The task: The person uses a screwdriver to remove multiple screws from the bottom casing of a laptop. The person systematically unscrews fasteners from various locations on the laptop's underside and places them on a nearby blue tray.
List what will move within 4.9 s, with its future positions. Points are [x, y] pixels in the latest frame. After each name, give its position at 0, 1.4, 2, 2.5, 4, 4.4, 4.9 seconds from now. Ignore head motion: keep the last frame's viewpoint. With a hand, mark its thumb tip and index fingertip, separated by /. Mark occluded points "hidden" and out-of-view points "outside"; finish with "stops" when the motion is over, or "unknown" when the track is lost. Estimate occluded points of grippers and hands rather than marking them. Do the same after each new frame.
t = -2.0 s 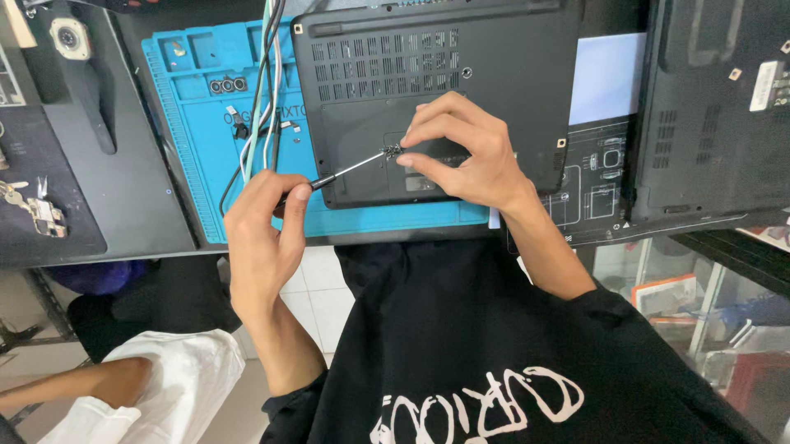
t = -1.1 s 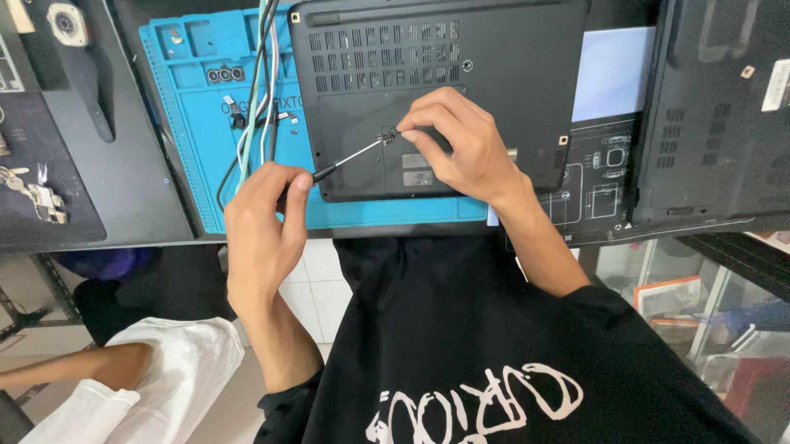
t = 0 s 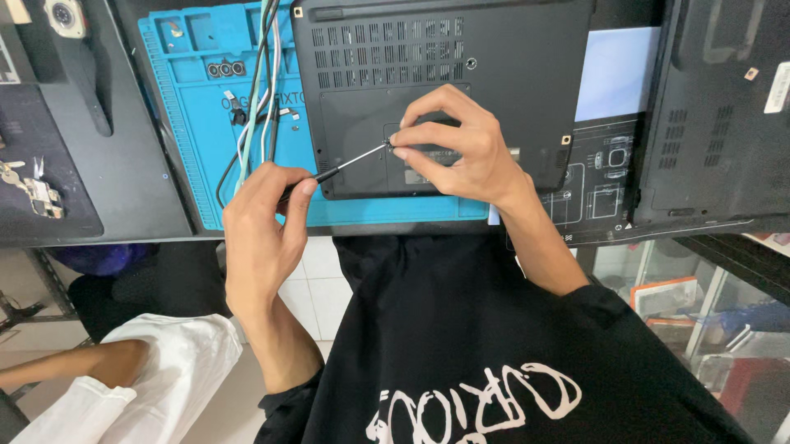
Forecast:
black-handled screwdriver with screws clinging to its shaft: [331, 173] [303, 175] [317, 183] [318, 186] [271, 124] [287, 120] [296, 118]
left hand: [311, 180]/[306, 180] [281, 184]/[278, 187] [296, 187]/[294, 190] [302, 188]/[295, 189] [271, 137]/[245, 157] [281, 133]/[264, 130] [291, 130]/[267, 132]
right hand: [401, 151]/[399, 141] [399, 105]/[399, 107] [403, 144]/[413, 133] [409, 156]/[418, 150] [375, 161]/[357, 114] stops

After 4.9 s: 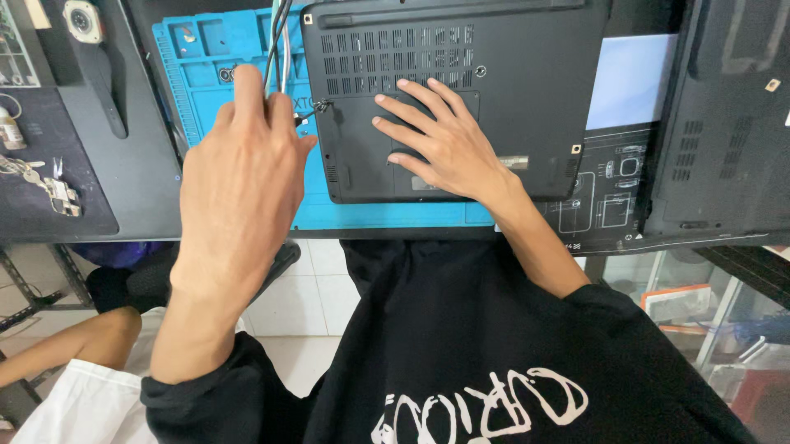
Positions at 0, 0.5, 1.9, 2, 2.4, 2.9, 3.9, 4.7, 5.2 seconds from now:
black-handled screwdriver with screws clinging to its shaft: [299, 118] [308, 112] [290, 151] [273, 140] [235, 162] [232, 168] [248, 147] [308, 166] [336, 190]
left hand: [294, 130]/[270, 132] [295, 127]/[274, 126] [266, 158]/[255, 168] [249, 151]/[243, 160] [212, 176]/[210, 184] [209, 182]/[210, 187] [225, 157]/[223, 166] [284, 174]/[279, 169] [305, 184]/[305, 191]
right hand: [380, 160]/[362, 116] [381, 160]/[362, 116] [391, 138]/[388, 108] [388, 134]/[385, 105] [325, 116]/[330, 99] [328, 95]/[328, 95] [318, 97]/[317, 88] [398, 152]/[398, 134] [425, 185]/[435, 166]

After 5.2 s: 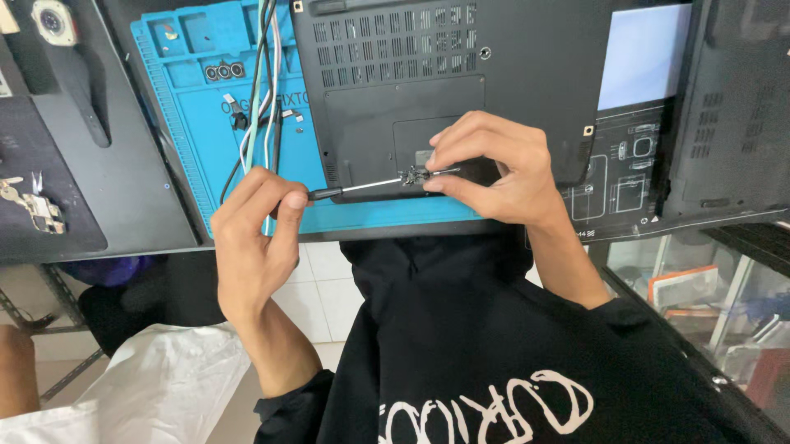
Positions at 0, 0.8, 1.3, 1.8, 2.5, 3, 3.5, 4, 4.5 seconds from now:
black-handled screwdriver with screws clinging to its shaft: [334, 191] [360, 198] [368, 205] [373, 215] [377, 210] [386, 196] [392, 184] [388, 185] [368, 197]
left hand: [302, 186]/[302, 194] [334, 204]/[324, 207] [341, 208]/[338, 218] [340, 216]/[338, 225] [346, 213]/[342, 212] [362, 200]/[353, 197] [371, 191]/[362, 194] [368, 190]/[358, 196] [346, 202]/[342, 206]
right hand: [429, 181]/[438, 161] [448, 174]/[453, 172] [449, 173]/[457, 172] [455, 198]/[471, 175] [461, 208]/[479, 189] [467, 186]/[480, 182] [466, 166]/[464, 162] [461, 170]/[462, 163] [477, 164]/[491, 154]

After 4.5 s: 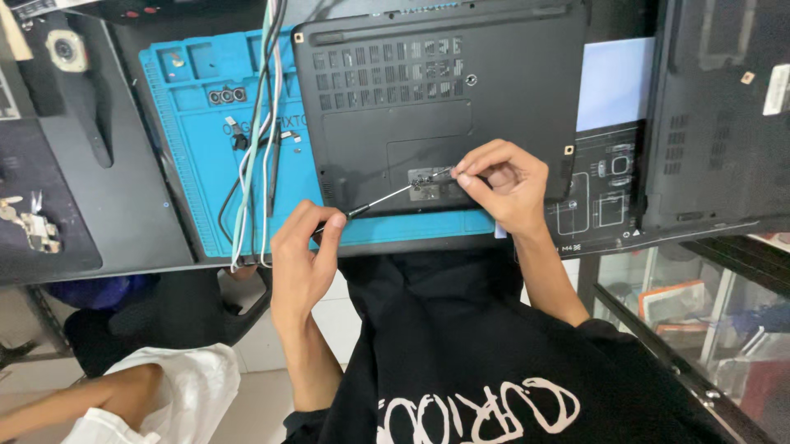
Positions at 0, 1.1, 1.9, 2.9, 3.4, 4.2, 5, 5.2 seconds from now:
black-handled screwdriver with screws clinging to its shaft: [362, 210] [368, 213] [277, 145] hidden hidden hidden hidden hidden
left hand: [341, 214]/[337, 218] [357, 224]/[343, 222] [276, 153]/[250, 168] [266, 140]/[276, 131] [289, 126]/[297, 112] [289, 118]/[298, 92] [263, 120]/[264, 115] [267, 117]/[269, 98]
right hand: [463, 177]/[475, 167] [442, 184]/[448, 180] [354, 178]/[336, 136] [350, 171]/[333, 130] [346, 169]/[336, 135] [345, 170]/[335, 134] [340, 170]/[328, 125] [343, 170]/[330, 124]

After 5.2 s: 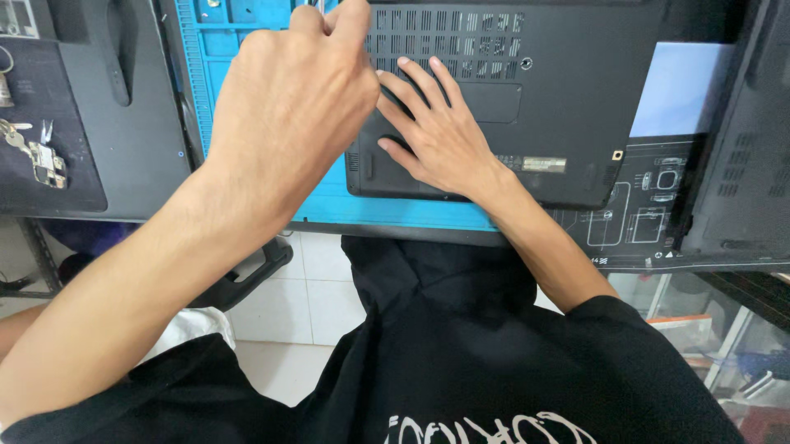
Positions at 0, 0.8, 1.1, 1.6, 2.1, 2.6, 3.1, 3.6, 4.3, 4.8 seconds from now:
black-handled screwdriver with screws clinging to its shaft: hidden [316, 130] [333, 158] [340, 182] [337, 197] [335, 194] [321, 187] [338, 175] [319, 94] hidden
left hand: [313, 70]/[318, 48] [297, 137]/[280, 130] [312, 166]/[298, 151] [317, 188]/[303, 174] [317, 198]/[304, 183] [317, 194]/[305, 182] [297, 188]/[288, 177] [319, 184]/[305, 168] [304, 96]/[288, 94] [321, 105]/[327, 91]
right hand: [377, 143]/[372, 90] [424, 128]/[421, 122] [448, 140]/[437, 126] [444, 177]/[430, 148] [444, 197]/[450, 185] [443, 193]/[450, 189] [462, 161]/[468, 152] [457, 162]/[465, 152] [390, 150]/[375, 104] [385, 147]/[369, 99]

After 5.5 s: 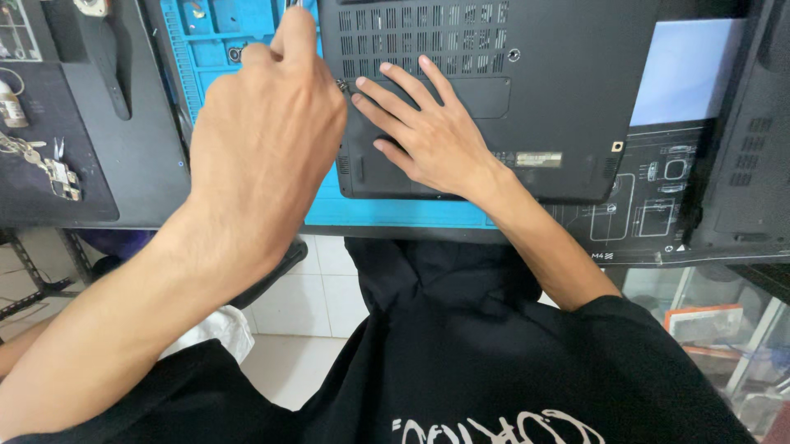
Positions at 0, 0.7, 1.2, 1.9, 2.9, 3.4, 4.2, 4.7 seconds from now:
black-handled screwdriver with screws clinging to its shaft: hidden hidden hidden hidden [284, 143] [320, 173] [325, 199] [322, 185]
left hand: [292, 101]/[286, 83] [295, 108]/[299, 89] [278, 111]/[287, 80] [280, 100]/[283, 83] [263, 154]/[246, 142] [297, 184]/[283, 168] [305, 200]/[295, 186] [298, 191]/[289, 182]
right hand: [368, 140]/[346, 89] [364, 143]/[348, 88] [364, 141]/[344, 84] [371, 145]/[353, 90] [418, 130]/[414, 109] [445, 152]/[441, 146] [431, 197]/[444, 188] [441, 167]/[440, 156]

